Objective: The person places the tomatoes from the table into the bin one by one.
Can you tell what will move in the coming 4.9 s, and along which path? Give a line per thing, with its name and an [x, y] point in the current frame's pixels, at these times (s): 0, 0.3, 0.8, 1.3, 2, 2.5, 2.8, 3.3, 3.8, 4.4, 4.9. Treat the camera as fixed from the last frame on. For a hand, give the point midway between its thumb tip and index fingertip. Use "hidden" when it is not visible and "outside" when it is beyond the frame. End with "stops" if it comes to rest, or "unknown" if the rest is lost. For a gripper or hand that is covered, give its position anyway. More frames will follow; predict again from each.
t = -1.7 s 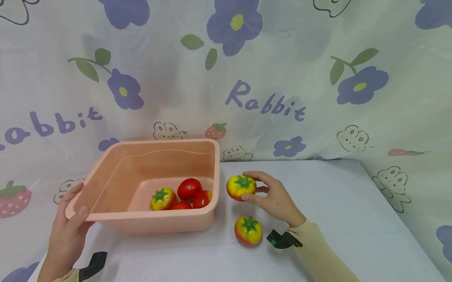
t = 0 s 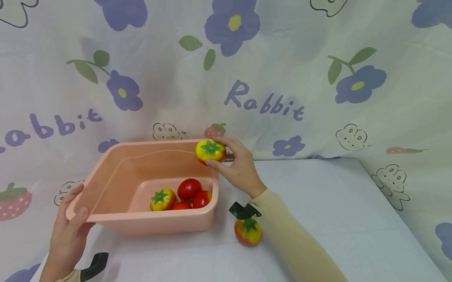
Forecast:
yellow-red tomato with green stem: [210, 152] [205, 149] [199, 163] [202, 181] stops
right hand: [200, 150] [195, 148] [191, 149] [204, 154] [225, 178] [232, 202] [235, 214] [240, 227] [240, 232] [240, 232] [241, 226]

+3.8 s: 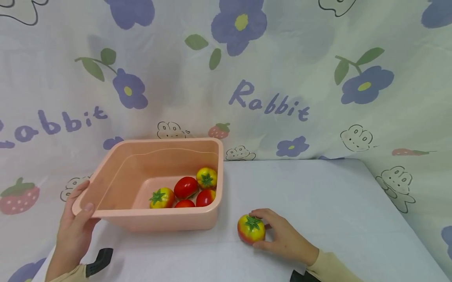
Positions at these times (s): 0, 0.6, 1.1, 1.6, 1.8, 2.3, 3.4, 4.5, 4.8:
yellow-red tomato with green stem: [251, 229] [251, 227] [252, 222] [253, 212] [254, 207] [250, 195] [225, 179] [190, 179] [184, 180]
right hand: [243, 231] [243, 231] [244, 225] [246, 215] [246, 211] [243, 197] [216, 182] [180, 182] [174, 183]

